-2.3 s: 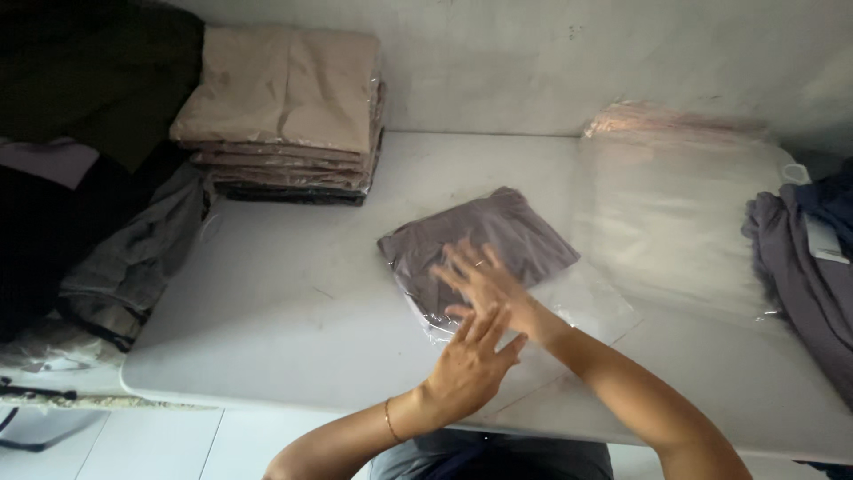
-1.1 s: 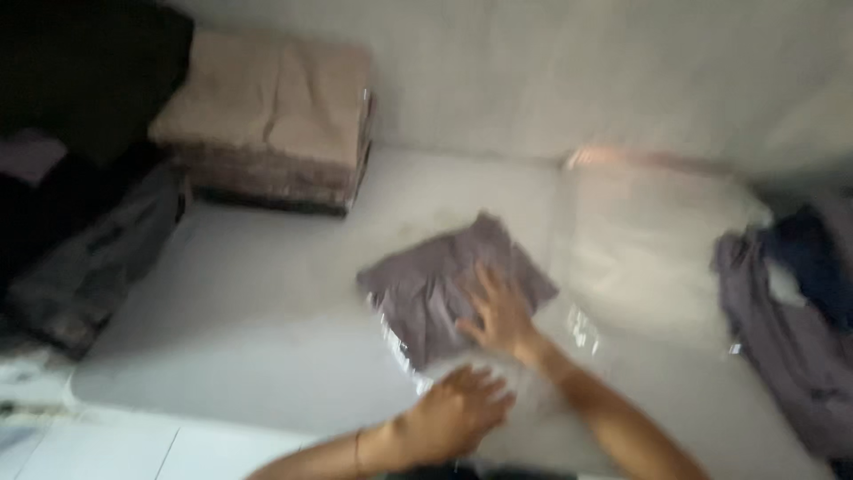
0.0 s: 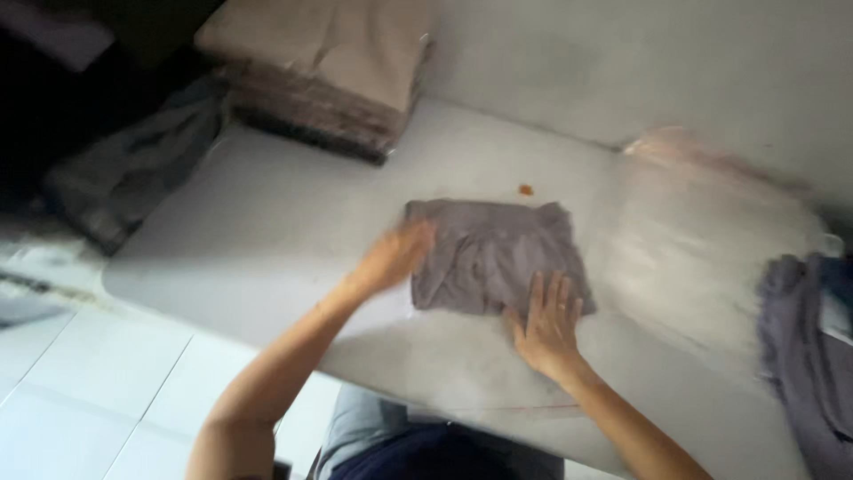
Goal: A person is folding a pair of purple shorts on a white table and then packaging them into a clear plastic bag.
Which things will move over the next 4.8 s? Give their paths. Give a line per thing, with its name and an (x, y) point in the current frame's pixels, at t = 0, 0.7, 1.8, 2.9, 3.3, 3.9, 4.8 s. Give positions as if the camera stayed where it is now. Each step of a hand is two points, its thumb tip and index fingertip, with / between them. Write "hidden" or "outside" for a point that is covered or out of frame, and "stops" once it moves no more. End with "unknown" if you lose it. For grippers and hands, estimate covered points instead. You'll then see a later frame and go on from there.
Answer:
folded purple shorts: (496, 257) (498, 260) (497, 253) (479, 268) (488, 273) (477, 318) (463, 282)
clear plastic bag: (498, 300) (503, 303) (495, 296) (480, 310) (489, 295) (489, 287) (485, 319)
left hand: (434, 247)/(434, 230) (438, 267)/(455, 242) (403, 299)/(409, 299) (397, 264)/(406, 265) (426, 202)/(428, 213) (414, 216)/(415, 225) (469, 257)/(477, 196)
right hand: (508, 312)/(538, 277) (456, 454)/(428, 412) (586, 321)/(563, 322) (593, 327)/(592, 312) (555, 331)/(544, 318) (555, 280)/(552, 279) (591, 296)/(589, 283)

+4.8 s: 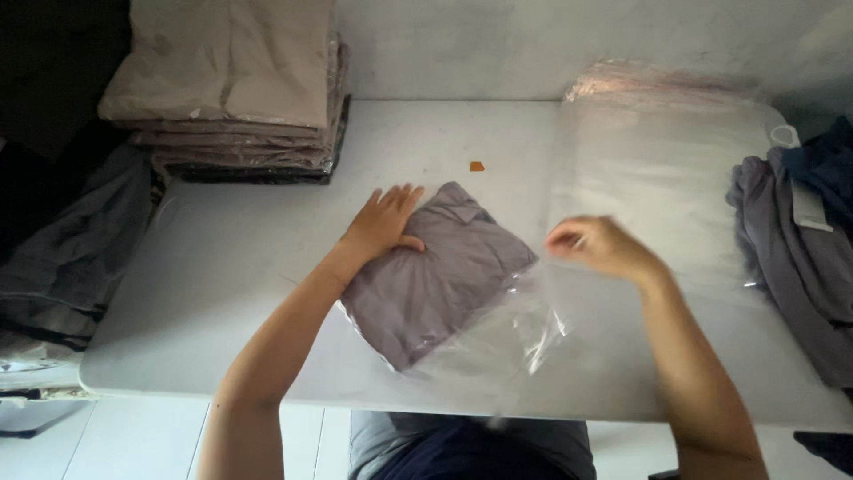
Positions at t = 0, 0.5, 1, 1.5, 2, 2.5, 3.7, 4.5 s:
left hand: (428, 249)/(421, 187) (505, 334)/(505, 322) (493, 283)/(502, 279) (518, 305)/(521, 296) (506, 293)/(513, 279) (480, 278)/(473, 248) (443, 178)/(438, 174) (462, 193)/(471, 189)
right hand: (552, 255)/(548, 242) (551, 284)/(550, 267) (547, 321)/(519, 305) (437, 255)/(443, 219) (429, 234)/(443, 205) (425, 234)/(446, 207) (436, 241)/(455, 206) (468, 259)/(485, 228)

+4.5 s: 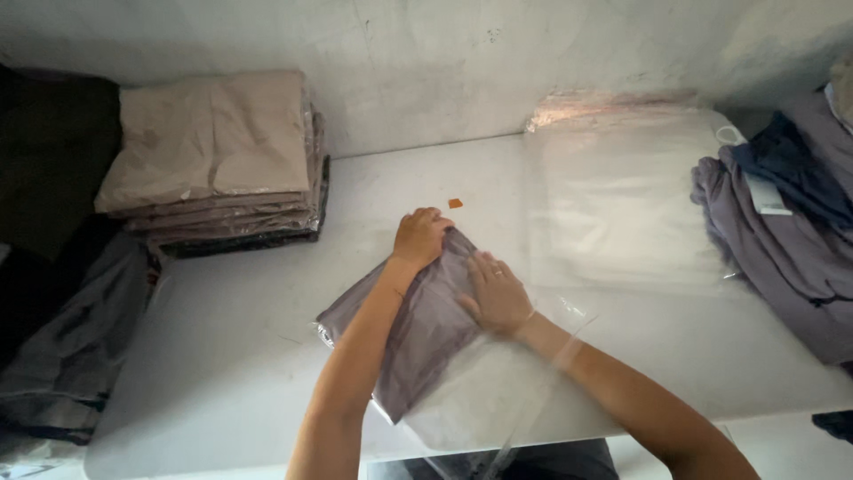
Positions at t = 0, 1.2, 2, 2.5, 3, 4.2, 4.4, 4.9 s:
left hand: (444, 232)/(451, 227) (448, 235)/(451, 231) (456, 235)/(452, 232) (457, 239)/(460, 231) (460, 237)/(461, 232) (459, 230)/(458, 229) (457, 231)/(456, 229) (437, 208)/(429, 206)
right hand: (456, 295)/(469, 263) (435, 294)/(451, 263) (440, 297)/(468, 264) (509, 312)/(513, 287) (519, 297)/(519, 293) (521, 278)/(519, 280) (520, 277)/(514, 286) (519, 289)/(515, 297)

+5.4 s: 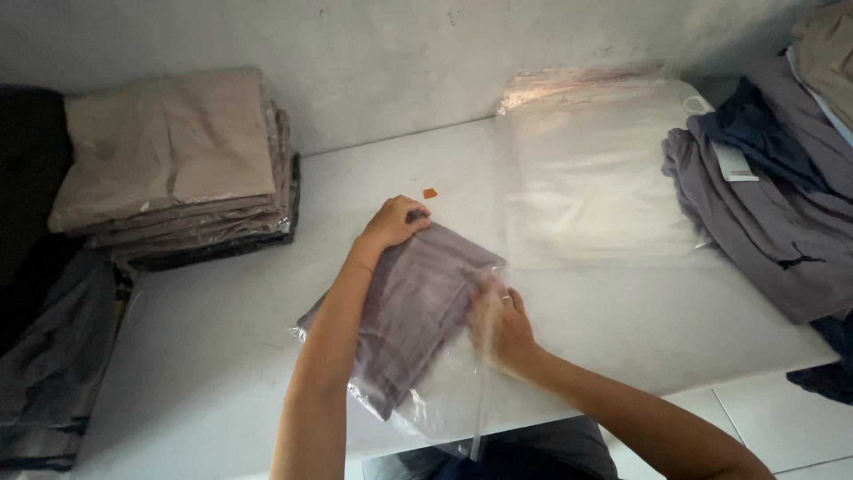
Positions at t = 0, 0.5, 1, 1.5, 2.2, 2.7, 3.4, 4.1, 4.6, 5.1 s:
folded purple shorts: (403, 312) (402, 303) (382, 311) (409, 313) (423, 293) (418, 294) (419, 297) (418, 298) (418, 298) (415, 304)
clear plastic bag: (418, 333) (423, 331) (421, 335) (431, 343) (440, 329) (437, 327) (436, 330) (432, 330) (429, 334) (428, 338)
left hand: (431, 221)/(428, 215) (451, 280)/(442, 254) (492, 392)/(508, 332) (351, 260)/(322, 251) (351, 263)/(319, 250) (401, 285)/(384, 256) (382, 316)/(387, 286) (349, 406)/(359, 390) (349, 434)/(355, 411) (347, 415)/(355, 401)
right hand: (470, 318)/(468, 296) (523, 427)/(529, 424) (463, 286)/(442, 258) (490, 245)/(500, 229) (486, 226)/(503, 208) (452, 276)/(446, 243) (477, 285)/(464, 262) (541, 359)/(519, 342) (564, 435)/(520, 363) (530, 364)/(514, 340)

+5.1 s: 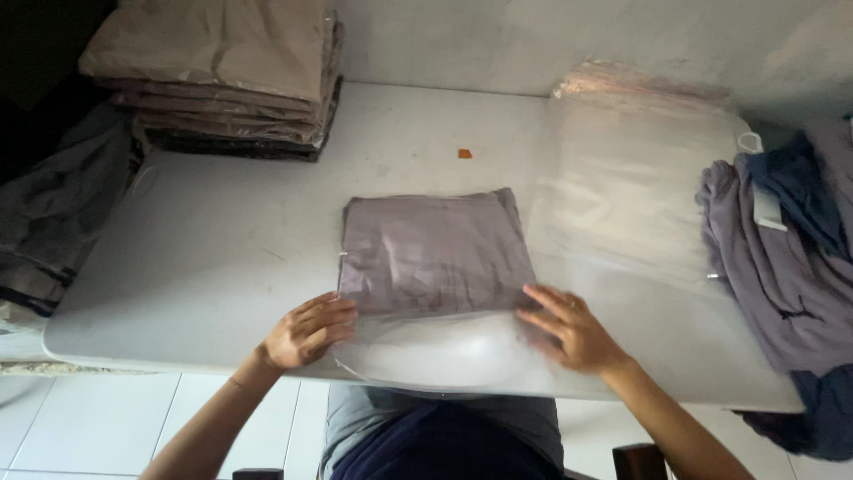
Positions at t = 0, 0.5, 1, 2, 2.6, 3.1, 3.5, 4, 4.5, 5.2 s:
folded purple shorts: (435, 255) (455, 281) (444, 306) (445, 306) (446, 305) (445, 307) (445, 308) (450, 256) (444, 253) (445, 250)
clear plastic bag: (437, 291) (455, 268) (444, 270) (446, 271) (446, 302) (445, 306) (445, 308) (450, 256) (444, 253) (445, 250)
left hand: (343, 340)/(352, 330) (308, 194)/(335, 199) (359, 196)/(366, 201) (365, 196)/(366, 189) (344, 275)/(356, 271) (337, 306)/(355, 297) (345, 325)/(356, 312) (325, 245)/(327, 252) (354, 217)/(349, 217) (427, 250)/(423, 219)
right hand: (526, 342)/(516, 316) (616, 235)/(603, 258) (521, 221)/(525, 229) (528, 211)/(527, 205) (541, 277)/(534, 274) (543, 312)/(527, 291) (541, 323)/(525, 301) (567, 261)/(564, 270) (529, 237)/(538, 231) (469, 250)/(477, 218)

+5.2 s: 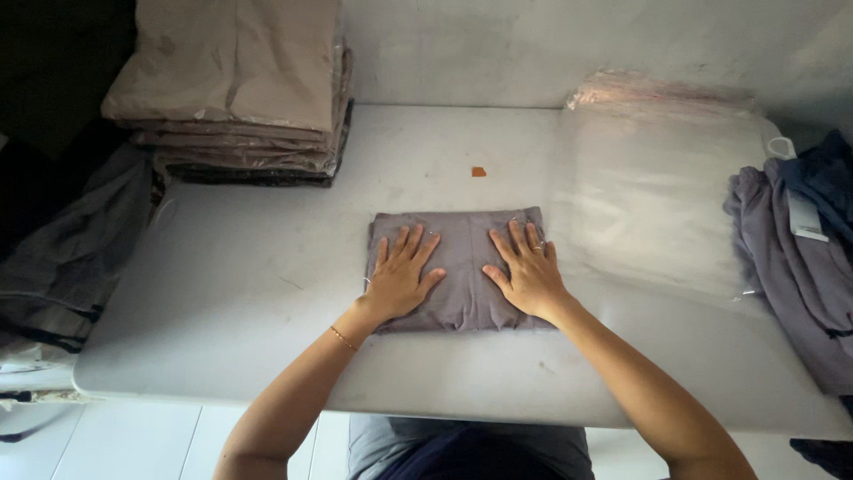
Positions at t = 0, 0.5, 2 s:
left hand: (443, 270)/(437, 237) (444, 270)/(438, 239) (388, 264)/(361, 278)
right hand: (485, 268)/(493, 234) (485, 269)/(492, 235) (529, 263)/(556, 280)

